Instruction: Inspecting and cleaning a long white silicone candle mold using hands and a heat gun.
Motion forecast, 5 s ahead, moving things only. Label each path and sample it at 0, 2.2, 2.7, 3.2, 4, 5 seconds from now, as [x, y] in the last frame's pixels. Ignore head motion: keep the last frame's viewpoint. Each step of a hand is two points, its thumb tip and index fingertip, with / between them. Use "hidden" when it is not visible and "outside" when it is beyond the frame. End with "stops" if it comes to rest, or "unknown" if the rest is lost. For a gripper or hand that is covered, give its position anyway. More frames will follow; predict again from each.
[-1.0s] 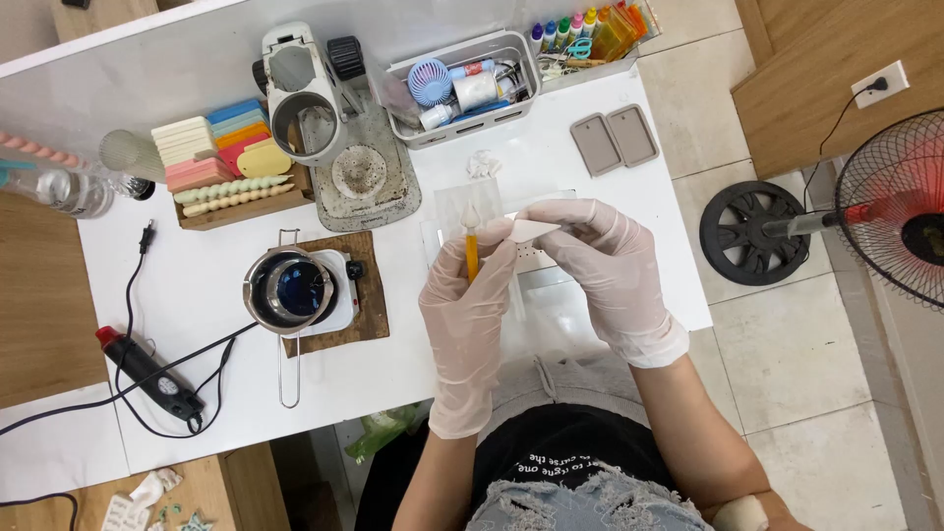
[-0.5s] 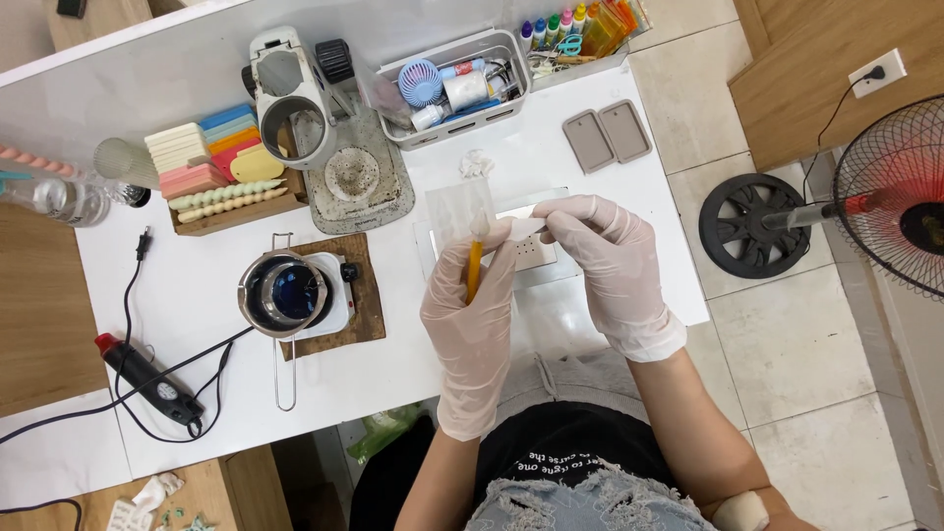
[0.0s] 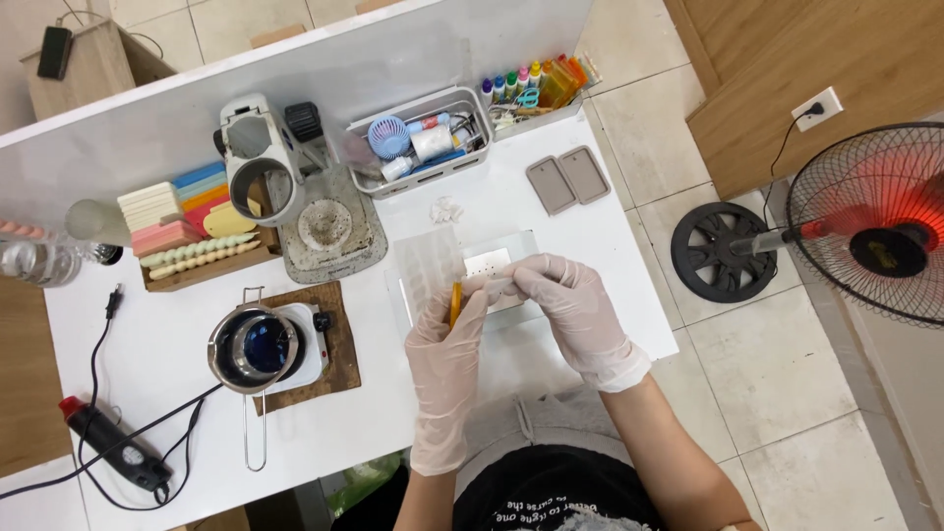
yellow craft knife: [456, 302] [526, 105] stops
small folded white tissue: [499, 277] hidden hidden [367, 338] [455, 278] [475, 266]
right hand: [521, 274]/[504, 279] [601, 202]/[593, 195] [571, 183]/[557, 178] [381, 357]/[363, 347] [456, 286]/[458, 286] [474, 269]/[479, 261]

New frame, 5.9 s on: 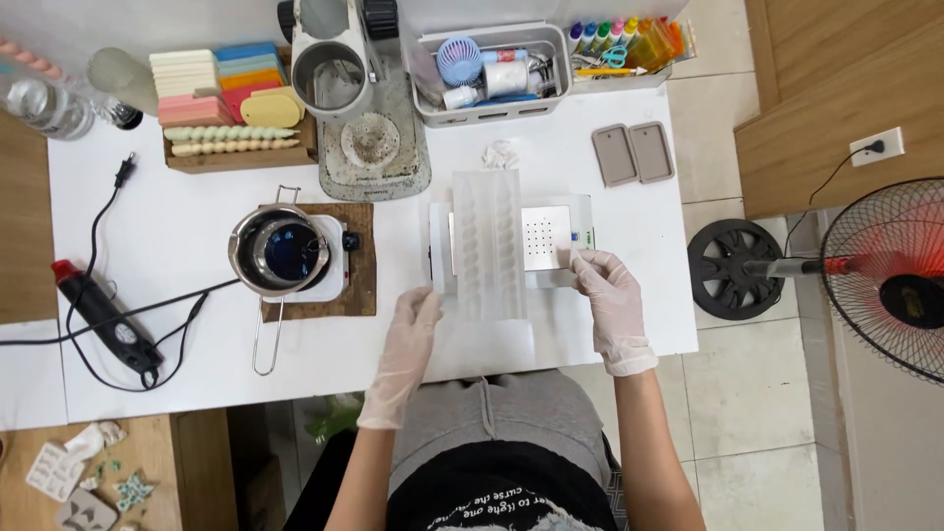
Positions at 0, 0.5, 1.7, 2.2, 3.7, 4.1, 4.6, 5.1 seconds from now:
long white silicone candle mold: [488, 245] [493, 247] [614, 276] [565, 287] [542, 304] [527, 325] [461, 326] [366, 294]
small folded white tissue: [574, 255] [563, 231] [737, 207] [701, 174] [559, 194] [548, 214] [454, 210] [331, 196]
left hand: [433, 297]/[427, 290] [488, 278]/[474, 277] [580, 277]/[580, 216] [524, 201]/[534, 156] [526, 231]/[532, 176] [515, 243]/[519, 190] [445, 248]/[453, 199] [349, 235]/[361, 203]
right hand: [577, 260]/[575, 257] [566, 234]/[562, 234] [757, 212]/[753, 196] [691, 203]/[717, 180] [571, 218]/[581, 195] [560, 232]/[567, 206] [474, 226]/[472, 207] [350, 210]/[341, 192]

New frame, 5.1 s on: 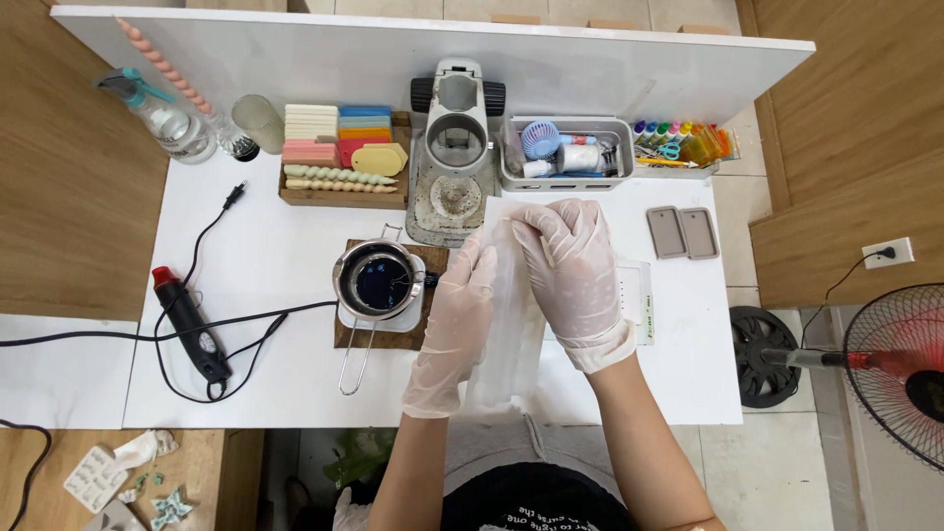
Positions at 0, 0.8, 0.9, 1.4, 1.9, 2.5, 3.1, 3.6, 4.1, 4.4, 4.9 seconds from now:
long white silicone candle mold: [509, 307] [414, 287] [405, 286] [394, 280] [403, 286] [430, 295] [432, 297] [438, 296] [436, 296] [440, 297] [419, 336]
small folded white tissue: [507, 218] [398, 216] [388, 218] [374, 221] [406, 248] [427, 275] [437, 272] [434, 272] [435, 268] [445, 266] [435, 252]
left hand: [489, 256]/[492, 232] [399, 239]/[402, 222] [393, 238]/[396, 222] [379, 239]/[380, 224] [380, 235]/[391, 231] [387, 237]/[404, 242] [384, 244]/[399, 242] [393, 255]/[401, 240] [385, 253]/[386, 223] [393, 251]/[405, 239] [411, 253]/[429, 261]
right hand: [518, 232]/[520, 216] [405, 226]/[402, 213] [396, 227]/[395, 214] [383, 228]/[384, 219] [417, 250]/[418, 237] [438, 275]/[435, 269] [447, 268]/[442, 265] [444, 269]/[443, 263] [446, 266]/[444, 260] [455, 264]/[452, 257] [453, 258]/[441, 238]

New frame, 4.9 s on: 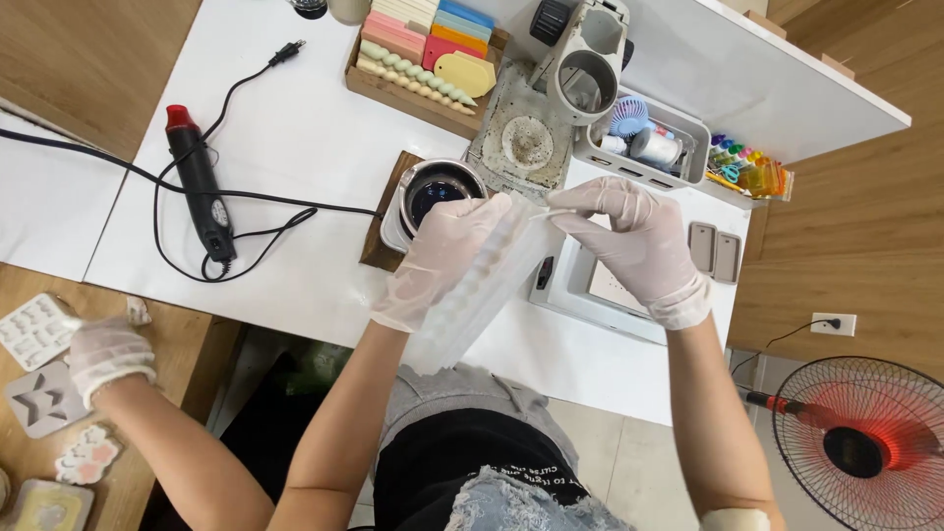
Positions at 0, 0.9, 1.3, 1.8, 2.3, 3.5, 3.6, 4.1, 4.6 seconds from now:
left hand: [501, 201]/[510, 215] [520, 214]/[518, 234] [520, 216]/[513, 244] [520, 220]/[510, 239] [518, 217]/[503, 247] [521, 218]/[505, 245] [521, 217]/[505, 245] [519, 214]/[507, 249] [513, 215]/[494, 247]
right hand: [560, 224]/[556, 199] [549, 227]/[533, 208] [547, 234]/[529, 215] [548, 231]/[536, 214] [548, 238]/[525, 220] [550, 233]/[529, 218] [548, 233]/[528, 218] [550, 243]/[525, 223] [542, 241]/[524, 225]

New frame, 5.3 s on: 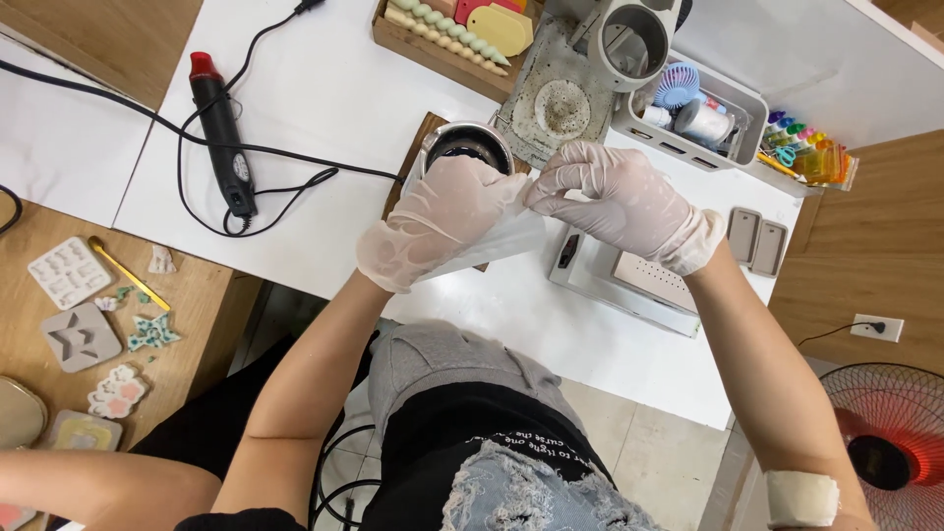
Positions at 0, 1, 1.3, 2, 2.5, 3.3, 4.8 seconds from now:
long white silicone candle mold: [475, 243] [402, 218] [419, 236] [421, 251] [421, 253] [418, 254] [667, 353]
left hand: [519, 179]/[503, 210] [457, 135]/[437, 163] [455, 144]/[439, 173] [451, 155]/[437, 180] [452, 158]/[439, 184] [455, 159]/[444, 183] [567, 209]/[585, 212]
right hand: [541, 214]/[529, 199] [483, 178]/[484, 161] [472, 188]/[474, 173] [488, 184]/[491, 169] [480, 190]/[482, 176] [486, 183]/[488, 172] [707, 399]/[688, 365]

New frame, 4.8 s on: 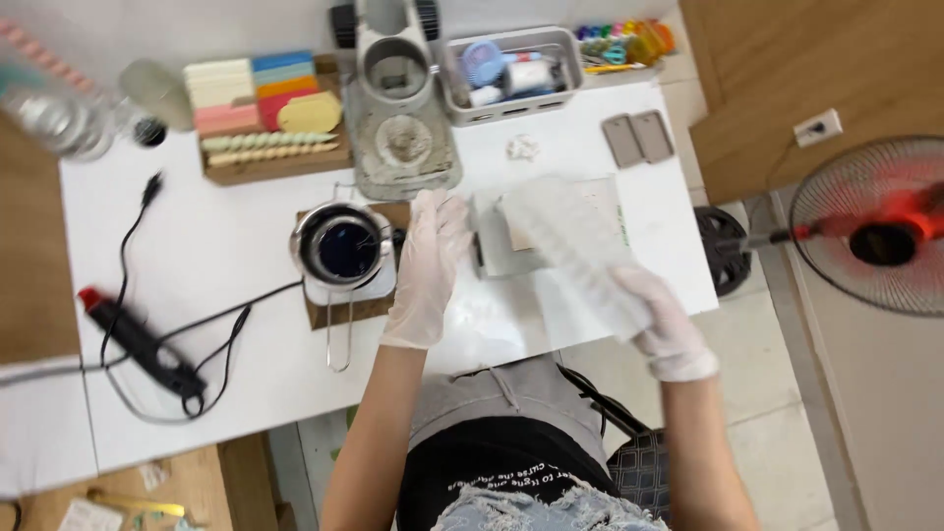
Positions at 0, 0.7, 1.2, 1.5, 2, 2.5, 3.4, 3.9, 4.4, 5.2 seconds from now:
long white silicone candle mold: [575, 258] [802, 392] [676, 306] outside [616, 289] [568, 231] [605, 218] [554, 273] [586, 263] [755, 175]
small folded white tissue: hidden hidden hidden hidden hidden hidden [696, 177] [660, 144] [720, 122] [782, 106]
left hand: [417, 202]/[443, 192] [649, 241]/[674, 251] [671, 226]/[687, 236] [676, 155]/[677, 143] [591, 167]/[643, 188] [542, 200]/[547, 181] [592, 194]/[576, 182] [528, 255]/[513, 239] [558, 221]/[532, 225] [753, 252]/[718, 187]
right hand: [624, 274]/[601, 256] [808, 433]/[789, 430] [677, 356]/[677, 355] [869, 405]/[854, 414] [681, 342]/[627, 330] [611, 269]/[583, 251] [656, 198]/[650, 193] [618, 163]/[619, 163] [666, 148]/[648, 147] [675, 251]/[615, 248]

